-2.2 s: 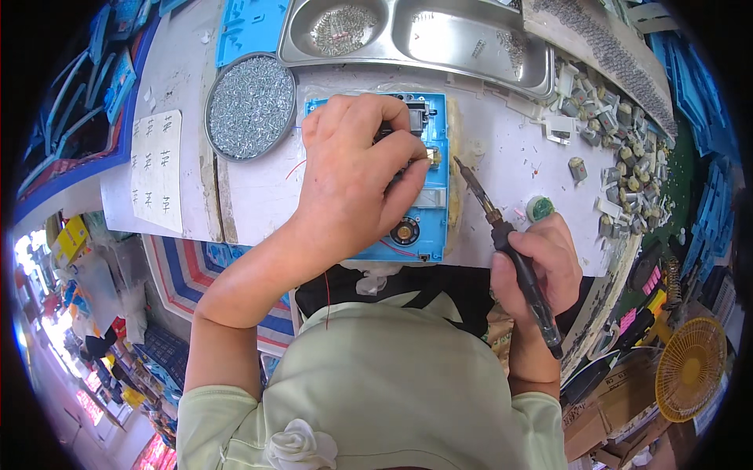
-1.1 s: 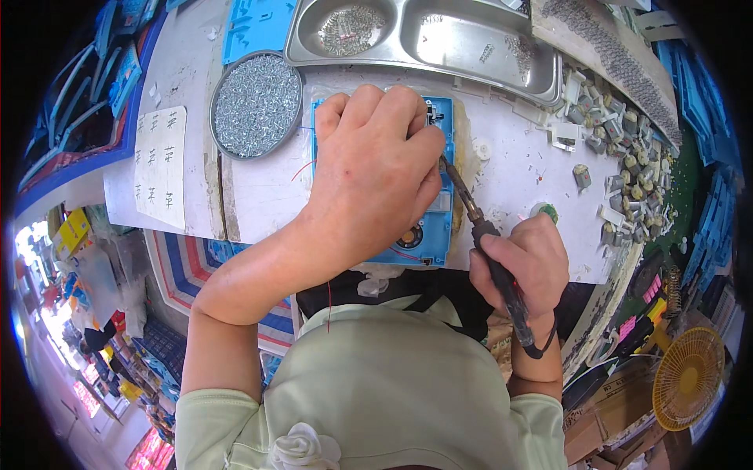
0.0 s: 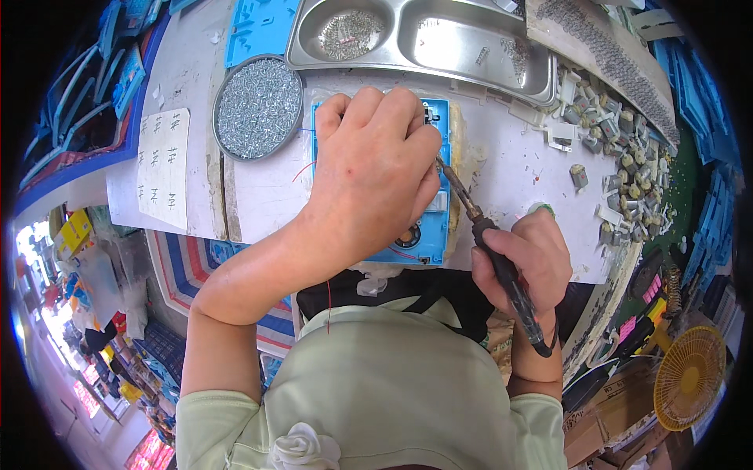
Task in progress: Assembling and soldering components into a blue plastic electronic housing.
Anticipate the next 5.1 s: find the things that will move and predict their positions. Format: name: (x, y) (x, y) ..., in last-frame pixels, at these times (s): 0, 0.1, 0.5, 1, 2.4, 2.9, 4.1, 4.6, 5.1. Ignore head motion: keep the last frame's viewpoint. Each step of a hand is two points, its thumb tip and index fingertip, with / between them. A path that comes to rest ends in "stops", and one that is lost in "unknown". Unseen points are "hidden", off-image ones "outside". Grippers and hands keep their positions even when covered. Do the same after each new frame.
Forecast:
black soldering iron: (492, 243) (492, 243) (502, 244) (504, 243) (442, 115) (420, 130) (441, 118) (467, 140) (474, 226)
right hand: (477, 240)/(489, 231) (479, 240)/(489, 229) (486, 241)/(500, 231) (490, 239)/(505, 229) (396, 142)/(410, 69) (389, 145)/(376, 82) (396, 155)/(415, 74) (424, 154)/(439, 94) (453, 233)/(470, 209)

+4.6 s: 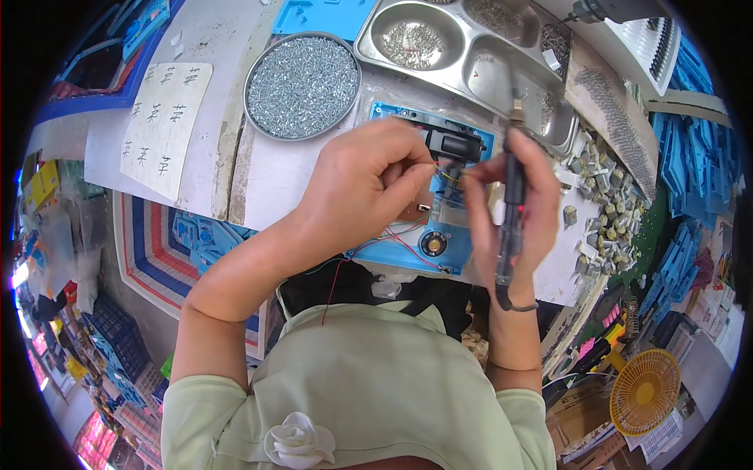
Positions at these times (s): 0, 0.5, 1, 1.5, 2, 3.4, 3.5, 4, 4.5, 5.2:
black soldering iron: (514, 176) (505, 247) (493, 243) (496, 247) (498, 242) (500, 236) (502, 240) (515, 251) (557, 244) (529, 242)
thin red wire: (435, 168) (435, 156) (435, 155) (436, 156) (430, 157) (436, 154) (435, 154) (428, 154) (410, 154) (410, 154)
left hand: (426, 169)/(423, 170) (418, 161)/(417, 162) (418, 162)/(416, 159) (420, 163)/(415, 159) (419, 163)/(415, 159) (427, 161)/(419, 151) (427, 159)/(417, 151) (423, 159)/(415, 152) (452, 219)/(457, 205) (443, 209)/(444, 196)
right hand: (467, 176)/(508, 134) (481, 249)/(507, 233) (474, 242)/(490, 229) (477, 244)/(488, 236) (482, 242)/(494, 225) (482, 239)/(498, 218) (484, 242)/(501, 221) (497, 253)/(518, 235) (530, 261)/(567, 237) (504, 255)/(538, 231)

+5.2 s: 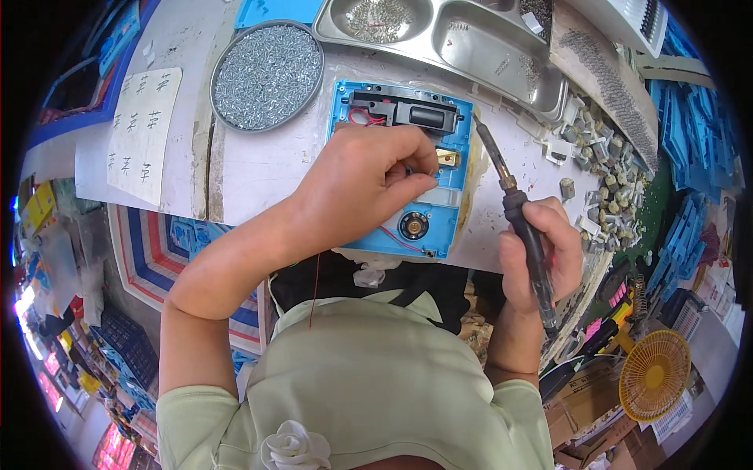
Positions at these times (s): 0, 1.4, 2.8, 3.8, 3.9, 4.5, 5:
black soldering iron: (520, 219) (493, 265) (504, 275) (492, 269) (493, 271) (480, 282) (536, 302)
left hand: (422, 188)/(423, 174) (403, 214)/(405, 203) (393, 217)/(412, 209) (392, 225)/(399, 215) (393, 225)/(400, 214) (393, 224)/(399, 213) (393, 218)/(398, 211)
right hand: (492, 234)/(529, 205) (482, 269)/(485, 250) (494, 286)/(509, 262) (482, 276)/(491, 253) (480, 276)/(491, 254) (466, 286)/(477, 270) (530, 308)/(550, 289)

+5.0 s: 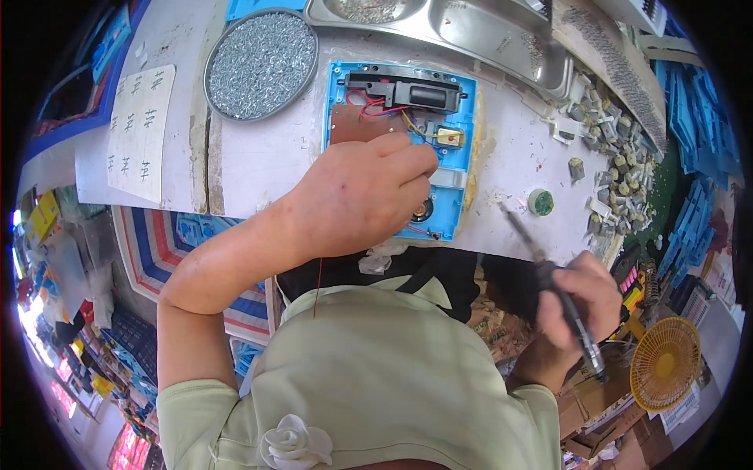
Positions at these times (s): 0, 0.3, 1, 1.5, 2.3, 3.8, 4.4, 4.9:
black soldering iron: (553, 286) (671, 336) (652, 312) stops
blue plastic housing cover: hidden hidden hidden hidden hidden (703, 223) (417, 79) (425, 81)
left hand: (399, 202)/(403, 194) (384, 197)/(402, 187) (371, 194)/(405, 172) (382, 188)/(419, 171) (419, 161)/(445, 136) (441, 115)/(447, 103) outside (375, 205)/(391, 181)
right hand: (543, 293)/(563, 272) (650, 332)/(657, 328) (621, 299)/(623, 280) (455, 142)/(480, 145) (470, 143)/(483, 143) (717, 240)/(725, 234) (546, 119)/(551, 91) (487, 186)/(518, 109)

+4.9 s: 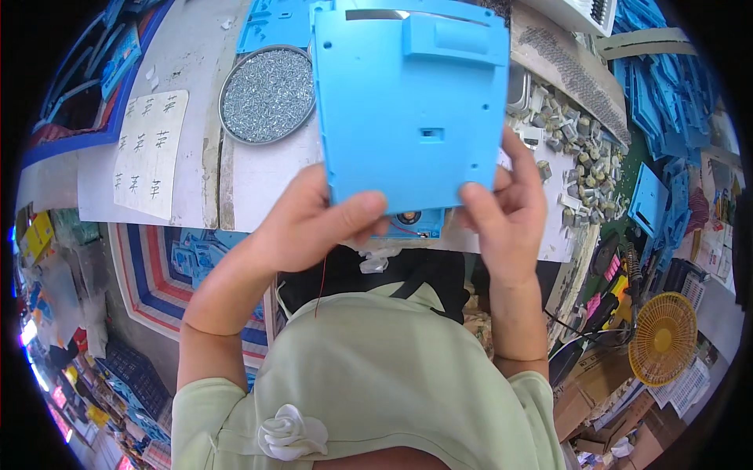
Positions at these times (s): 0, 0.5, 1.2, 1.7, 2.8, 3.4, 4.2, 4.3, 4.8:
blue plastic housing cover: (409, 106) (486, 159) (389, 167) stops
left hand: (376, 201)/(386, 187) (407, 185)/(404, 127) (350, 185)/(332, 124) (351, 182)/(333, 133) (328, 121)/(316, 119) (283, 87)/(270, 80) (290, 99)/(283, 100) (345, 144)/(337, 147) (429, 275)/(413, 280)
right hand: (463, 184)/(484, 123) (521, 218)/(534, 179) (423, 223)/(452, 162) (431, 238)/(437, 171) (292, 62)/(300, 55) (454, 101)/(458, 99) (439, 111)/(442, 105) (450, 117)/(452, 101) (430, 266)/(438, 245)

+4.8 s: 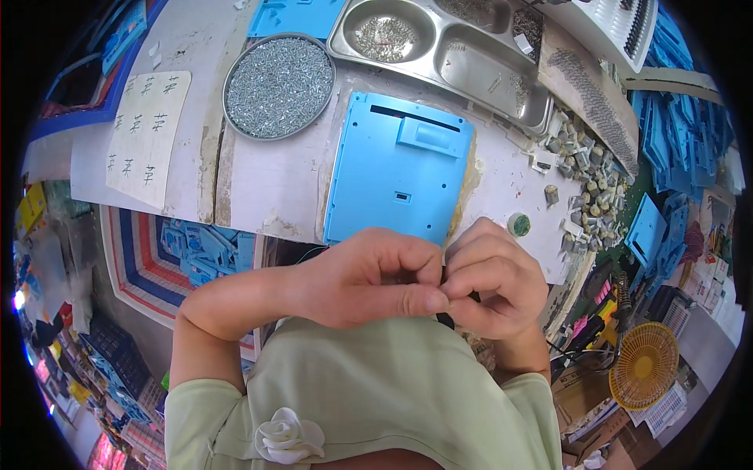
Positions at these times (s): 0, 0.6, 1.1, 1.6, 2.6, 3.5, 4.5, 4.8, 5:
gray electric screwdriver: hidden hidden hidden hidden (580, 234) (552, 355) (564, 271) (566, 239) (612, 204)
left hand: (434, 306)/(417, 307) (417, 238)/(429, 223) (384, 203)/(399, 179) (280, 93)/(267, 89) (297, 93)/(291, 79) (370, 175)/(354, 177) (396, 221)/(389, 216) stops
right hand: (435, 294)/(447, 277) (456, 196)/(462, 182) (525, 187)/(534, 170) unknown

